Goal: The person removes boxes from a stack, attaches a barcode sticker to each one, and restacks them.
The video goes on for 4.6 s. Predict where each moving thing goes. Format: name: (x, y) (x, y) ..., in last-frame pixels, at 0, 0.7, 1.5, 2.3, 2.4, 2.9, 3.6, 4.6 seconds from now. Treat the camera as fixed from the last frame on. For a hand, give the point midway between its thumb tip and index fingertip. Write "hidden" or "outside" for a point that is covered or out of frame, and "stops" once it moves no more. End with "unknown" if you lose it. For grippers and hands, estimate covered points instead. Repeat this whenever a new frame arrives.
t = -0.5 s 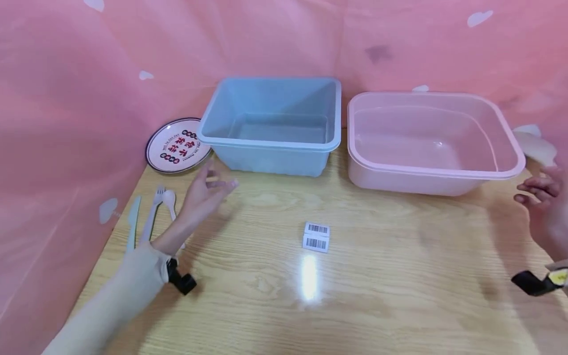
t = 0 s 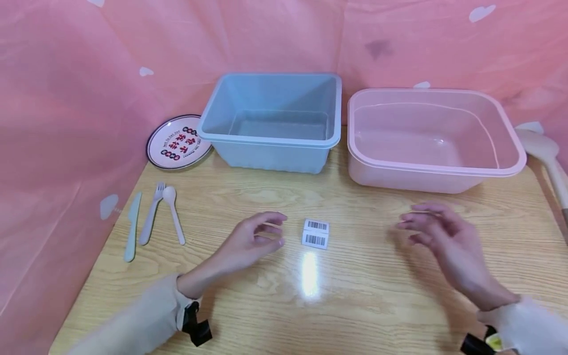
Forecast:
white barcode sticker: (317, 226) (318, 224) (322, 219) (322, 219) (321, 219) (318, 220) (316, 231) (330, 222)
left hand: (293, 231) (316, 235) (316, 227) (320, 231) (320, 231) (325, 233) (325, 237) (320, 234)
right hand: (427, 214) (341, 235) (341, 230) (346, 231) (347, 228) (329, 231) (326, 237) (340, 219)

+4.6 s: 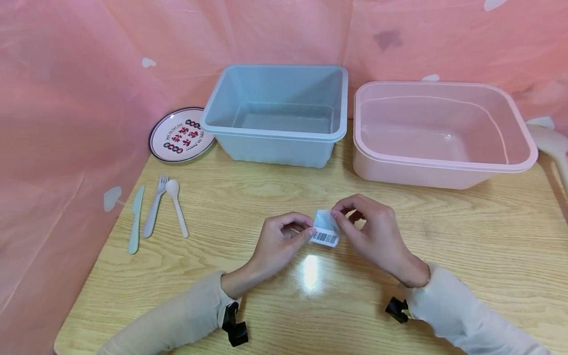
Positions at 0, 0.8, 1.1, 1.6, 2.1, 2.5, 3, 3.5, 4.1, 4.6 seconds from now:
white barcode sticker: (335, 217) (336, 208) (339, 204) (339, 205) (337, 209) (337, 208) (331, 211) (325, 207) (325, 203) (327, 201)
backing sheet with barcode sticker: (325, 231) (323, 229) (321, 229) (313, 235) stops
left hand: (324, 229) (320, 231) (318, 232) (314, 234) (309, 233) (307, 219) (339, 213) (335, 207) (328, 204) (324, 203)
right hand: (345, 214) (356, 201) (360, 197) (360, 199) (356, 202) (357, 201) (349, 205) (338, 210) (339, 208) (352, 198)

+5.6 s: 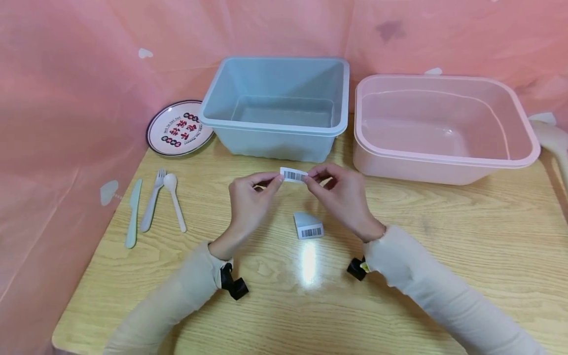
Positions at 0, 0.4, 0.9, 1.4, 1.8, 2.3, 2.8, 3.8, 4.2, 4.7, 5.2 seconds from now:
white barcode sticker: (294, 176) (272, 158) (266, 149) (266, 143) stops
left hand: (291, 175) (272, 158) (266, 149) (268, 144) (266, 142) (267, 142) (267, 142) (272, 151) (273, 151) (285, 171) (293, 204)
right hand: (316, 178) (292, 160) (284, 151) (282, 146) (283, 144) (284, 144) (286, 146) (277, 153) (280, 155) (305, 166) (332, 201)

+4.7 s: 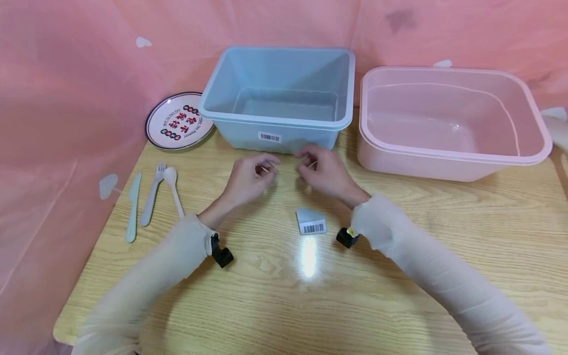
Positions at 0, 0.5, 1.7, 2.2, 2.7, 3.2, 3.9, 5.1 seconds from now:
backing sheet with barcode sticker: (311, 223) (311, 223) (313, 221) (316, 214) (318, 208) (314, 207) (312, 210) (314, 213)
left hand: (287, 167) (294, 200) (314, 221) (316, 212) (318, 207) (319, 207) (321, 213) (314, 207)
right hand: (307, 162) (335, 197) (333, 222) (339, 212) (328, 206) (321, 207) (322, 214) (328, 230)

